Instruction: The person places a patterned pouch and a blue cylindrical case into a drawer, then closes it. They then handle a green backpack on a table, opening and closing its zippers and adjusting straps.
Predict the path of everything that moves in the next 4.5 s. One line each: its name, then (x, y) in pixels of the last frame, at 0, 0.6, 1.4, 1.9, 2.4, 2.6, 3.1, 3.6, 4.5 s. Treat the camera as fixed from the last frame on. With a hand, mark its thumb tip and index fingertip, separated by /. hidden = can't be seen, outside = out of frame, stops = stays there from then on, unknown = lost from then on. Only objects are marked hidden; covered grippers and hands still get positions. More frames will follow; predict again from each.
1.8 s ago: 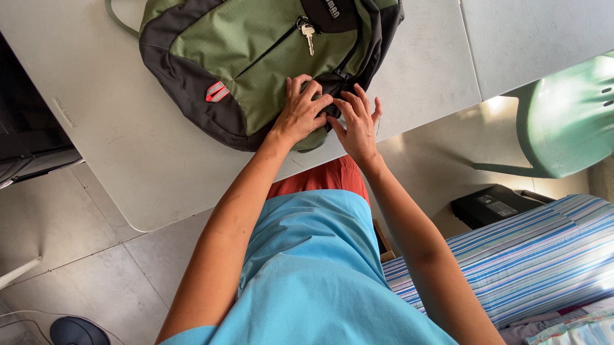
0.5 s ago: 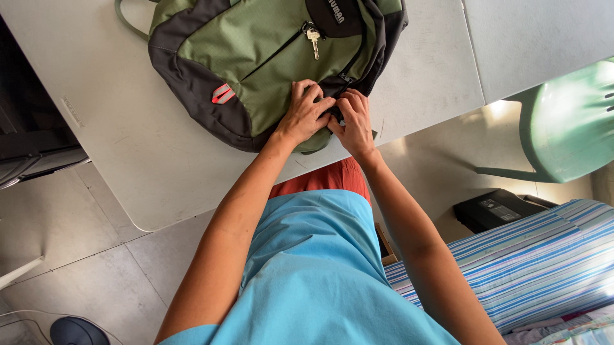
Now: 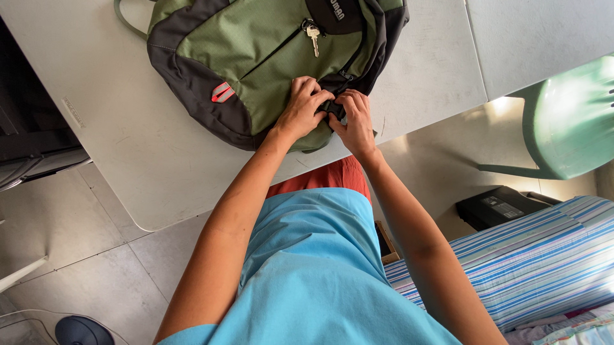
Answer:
green and black backpack: (276, 53) (278, 48) (282, 42) (281, 42) (282, 42) (281, 41) (278, 37) (271, 42) (284, 44)
left hand: (323, 113)/(332, 97) (316, 92)/(327, 76) (312, 80)/(325, 62) (307, 76)/(318, 60) (300, 64)/(305, 50) (304, 69)/(308, 48) (301, 84)/(313, 62) (316, 102)/(322, 72) (331, 85)/(329, 79)
right hand: (332, 116)/(337, 101) (328, 99)/(337, 81) (324, 86)/(332, 69) (324, 92)/(335, 70) (326, 88)/(340, 66) (325, 87)/(338, 63) (331, 89)/(343, 72) (351, 63)/(355, 65) (358, 53)/(357, 66)

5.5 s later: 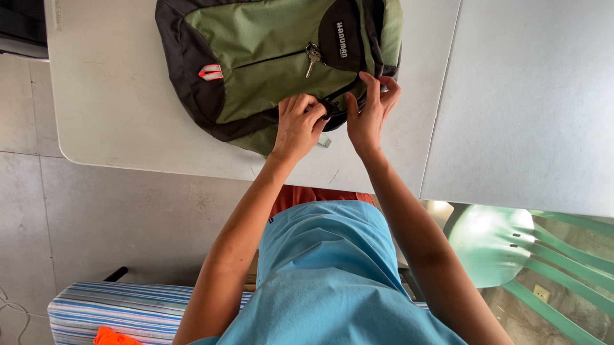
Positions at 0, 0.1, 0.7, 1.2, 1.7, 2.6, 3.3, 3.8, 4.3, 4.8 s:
green and black backpack: (280, 58) (279, 57) (272, 59) (275, 57) (273, 64) (274, 68) (271, 66) (269, 65) (270, 63) (274, 68)
left hand: (326, 119)/(323, 115) (326, 117)/(326, 108) (328, 115)/(335, 106) (329, 111)/(330, 104) (310, 96)/(315, 102) (310, 106)/(307, 111) (301, 109)/(286, 105) (329, 115)/(322, 93) (317, 103)/(313, 98) (304, 98)/(300, 98)
right hand: (349, 96)/(363, 75) (349, 98)/(356, 75) (353, 105)/(345, 74) (346, 99)/(341, 66) (329, 96)/(327, 91) (332, 108)/(336, 87) (344, 105)/(356, 77) (333, 118)/(355, 78) (331, 125)/(356, 77) (327, 119)/(365, 73)

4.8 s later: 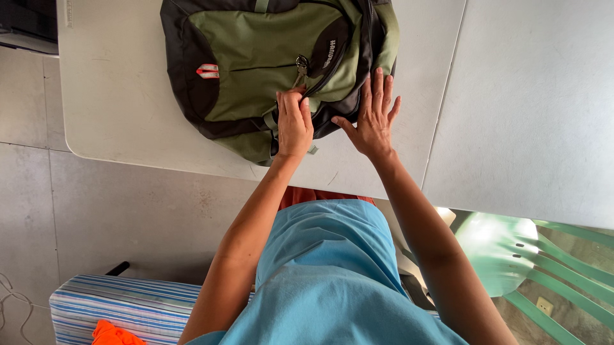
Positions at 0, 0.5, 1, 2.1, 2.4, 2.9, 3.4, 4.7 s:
green and black backpack: (278, 67) (279, 67) (281, 67) (283, 54) (283, 56) (284, 64) (282, 63) (288, 90)
left hand: (307, 98)/(303, 98) (345, 86)/(321, 59) (332, 71)/(324, 58) (334, 118)/(301, 65) (314, 131)/(289, 90) (291, 109)/(290, 105) (274, 87)/(275, 80) (309, 147)/(298, 113)
right hand: (329, 121)/(369, 76) (329, 121)/(366, 80) (329, 120)/(370, 76) (324, 127)/(368, 85) (323, 129)/(362, 89) (347, 111)/(355, 104) (360, 93)/(364, 100) (364, 127)/(383, 108)

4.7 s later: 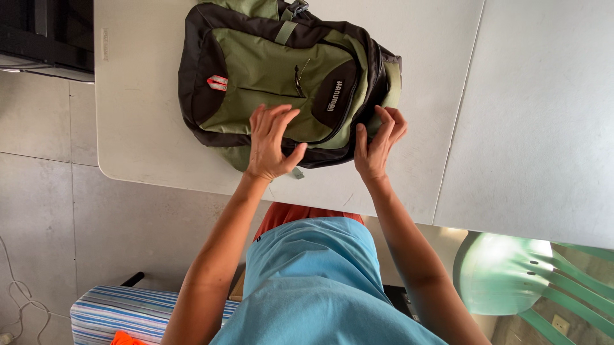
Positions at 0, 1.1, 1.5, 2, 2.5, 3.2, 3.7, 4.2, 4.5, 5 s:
green and black backpack: (286, 88) (282, 82) (276, 84) (266, 86) (261, 89) (259, 85) (272, 64) (264, 78) stops
left hand: (306, 143)/(295, 110) (317, 108)/(312, 82) (306, 113)/(304, 87) (312, 118)/(308, 91) (336, 75)/(313, 64) (326, 73)/(320, 85) (332, 97)/(322, 105) (329, 101)/(322, 107) (329, 78)/(309, 88) (323, 82)/(314, 91)
right hand: (359, 125)/(377, 107) (375, 109)/(394, 84) (371, 108)/(381, 82) (359, 74)/(379, 59) (353, 60)/(357, 62) (354, 74)/(353, 90) (369, 94)/(364, 109) (356, 95)/(354, 101) (352, 80)/(348, 92) (344, 91)/(343, 102)

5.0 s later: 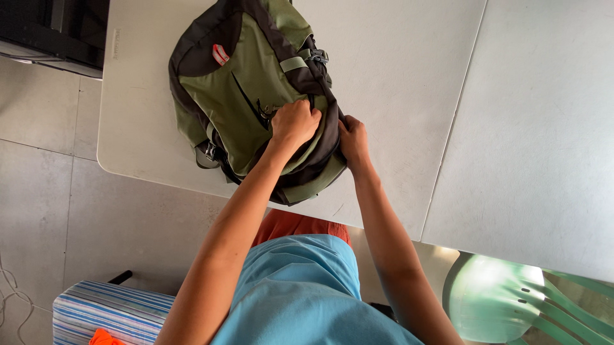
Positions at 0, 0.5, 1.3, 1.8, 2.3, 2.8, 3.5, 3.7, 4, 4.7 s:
green and black backpack: (257, 100) (276, 98) (277, 123) (271, 146) (242, 145) (222, 142) (243, 138) (249, 140) (246, 143) (248, 137)
left hand: (315, 109)/(306, 116) (289, 110)/(276, 128) (246, 177)/(243, 184) (221, 193)/(224, 195) (189, 189)/(192, 198) (167, 189)/(166, 192) (245, 178)/(230, 147) (254, 178)/(238, 144) (250, 177)/(242, 144) (255, 170)/(254, 139)
right hand: (336, 119)/(335, 128) (346, 120)/(345, 132) (328, 178)/(339, 179) (295, 185)/(318, 151) (253, 176)/(269, 135) (227, 177)/(234, 135) (249, 170)/(258, 129) (252, 169)/(265, 131) (255, 166)/(286, 131) (285, 146)/(298, 134)

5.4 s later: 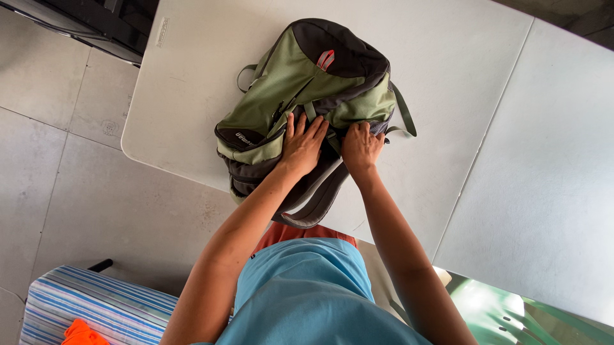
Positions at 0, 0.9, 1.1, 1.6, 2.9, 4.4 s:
green and black backpack: (307, 113) (295, 126) (296, 123) (297, 122) (310, 119) (305, 118)
left hand: (318, 150)/(326, 121) (332, 146)/(332, 143) (332, 145)/(332, 142) (333, 144)/(333, 139) (345, 145)/(346, 145) (350, 144)/(366, 111)
right hand: (346, 140)/(354, 133) (344, 149)/(345, 137) (346, 140)/(348, 139) (343, 147)/(345, 140) (366, 142)/(365, 135) (353, 138)/(367, 115)

